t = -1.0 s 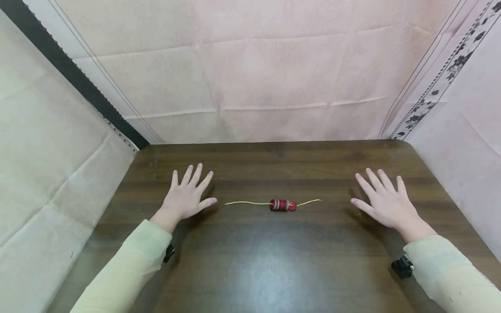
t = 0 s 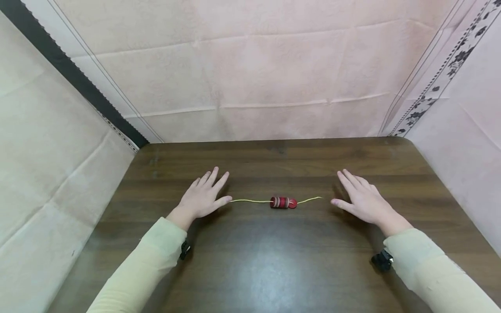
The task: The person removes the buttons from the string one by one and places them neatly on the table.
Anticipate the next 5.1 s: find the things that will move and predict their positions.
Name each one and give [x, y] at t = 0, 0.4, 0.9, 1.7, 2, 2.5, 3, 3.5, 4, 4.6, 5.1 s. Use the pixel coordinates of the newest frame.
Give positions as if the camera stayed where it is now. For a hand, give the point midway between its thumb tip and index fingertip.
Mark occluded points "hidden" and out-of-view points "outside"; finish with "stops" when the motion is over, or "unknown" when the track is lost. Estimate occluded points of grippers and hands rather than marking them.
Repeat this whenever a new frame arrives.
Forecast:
left hand: [228, 185] [234, 186] [241, 190] [248, 192] [251, 191] [257, 192] [261, 193] [266, 195] [270, 196] [272, 198] [274, 204]
right hand: [333, 186] [325, 189] [319, 193] [312, 195] [310, 195] [305, 196] [300, 198] [294, 199] [290, 200] [286, 200] [284, 202]

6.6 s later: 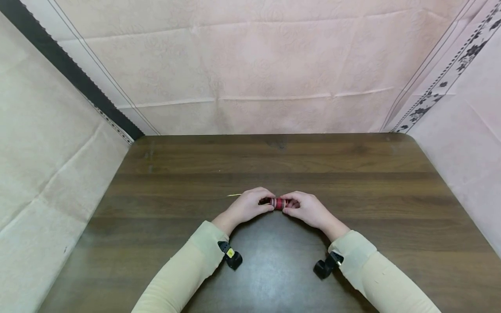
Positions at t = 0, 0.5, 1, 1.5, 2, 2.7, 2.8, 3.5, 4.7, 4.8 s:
yellow string threaded with buttons: [279, 203] [278, 203] [279, 199] [279, 198] [277, 195] [273, 194] [273, 194] [270, 194] stops
left hand: [273, 203] [274, 204] [275, 197] [275, 196] [273, 192] [275, 194] stops

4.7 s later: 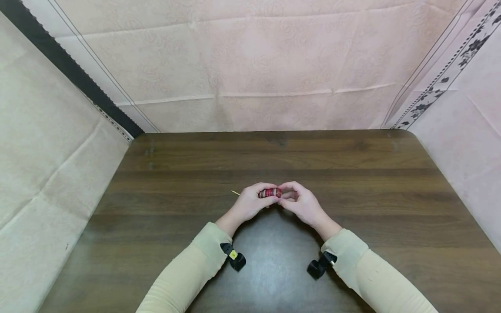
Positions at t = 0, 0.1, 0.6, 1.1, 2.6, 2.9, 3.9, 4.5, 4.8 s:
red button: [279, 192] [280, 192] [281, 192] [284, 191] [292, 188] [294, 188] [305, 187] [309, 187] [314, 185]
right hand: [277, 195] [277, 195] [278, 195] [281, 195] [289, 191] [291, 190] [303, 189] [307, 189] [310, 187]

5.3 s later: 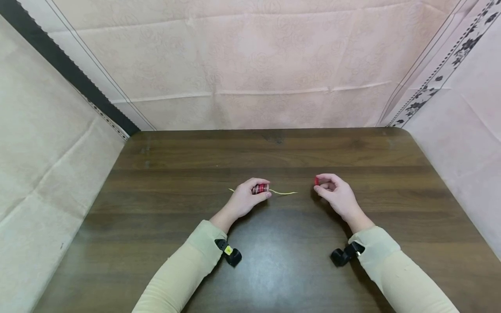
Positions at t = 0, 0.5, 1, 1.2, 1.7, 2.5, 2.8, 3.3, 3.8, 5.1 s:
red button: [316, 182] [329, 179] [338, 177] [341, 176] [347, 176] [344, 179] stops
right hand: [314, 183] [326, 180] [335, 178] [338, 178] [344, 177] [341, 181] [341, 182] [341, 182] [342, 180] [287, 190]

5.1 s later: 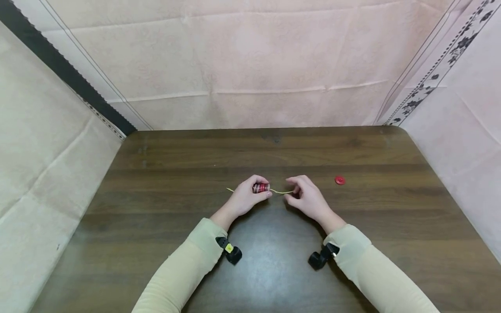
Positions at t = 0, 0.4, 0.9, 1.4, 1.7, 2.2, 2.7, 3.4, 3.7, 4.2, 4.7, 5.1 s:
pale pink button: hidden hidden hidden [273, 188] [277, 189] [283, 187] [287, 186] [291, 184] [295, 183] [298, 182] [302, 180] [308, 178]
right hand: [284, 189] [271, 192] [268, 192] [271, 191] [274, 191] [280, 189] [284, 187] [289, 185] [293, 185] [296, 183] [300, 180] [305, 179]

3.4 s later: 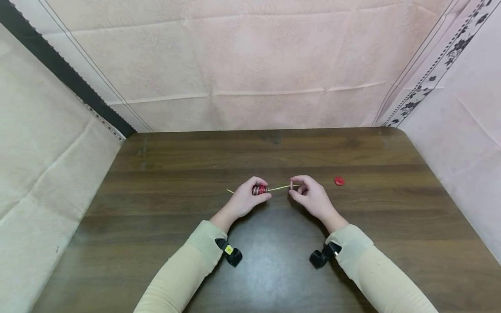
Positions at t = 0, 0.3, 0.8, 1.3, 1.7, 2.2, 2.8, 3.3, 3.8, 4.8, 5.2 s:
pale pink button: [291, 185] [295, 184] [298, 182] [302, 181] [308, 179] [316, 179] [325, 178] [327, 180] [329, 181] [330, 181] hidden
right hand: [289, 186] [293, 185] [296, 184] [300, 181] [305, 180] [313, 180] [322, 179] [324, 180] [326, 182] [323, 177] [301, 183]

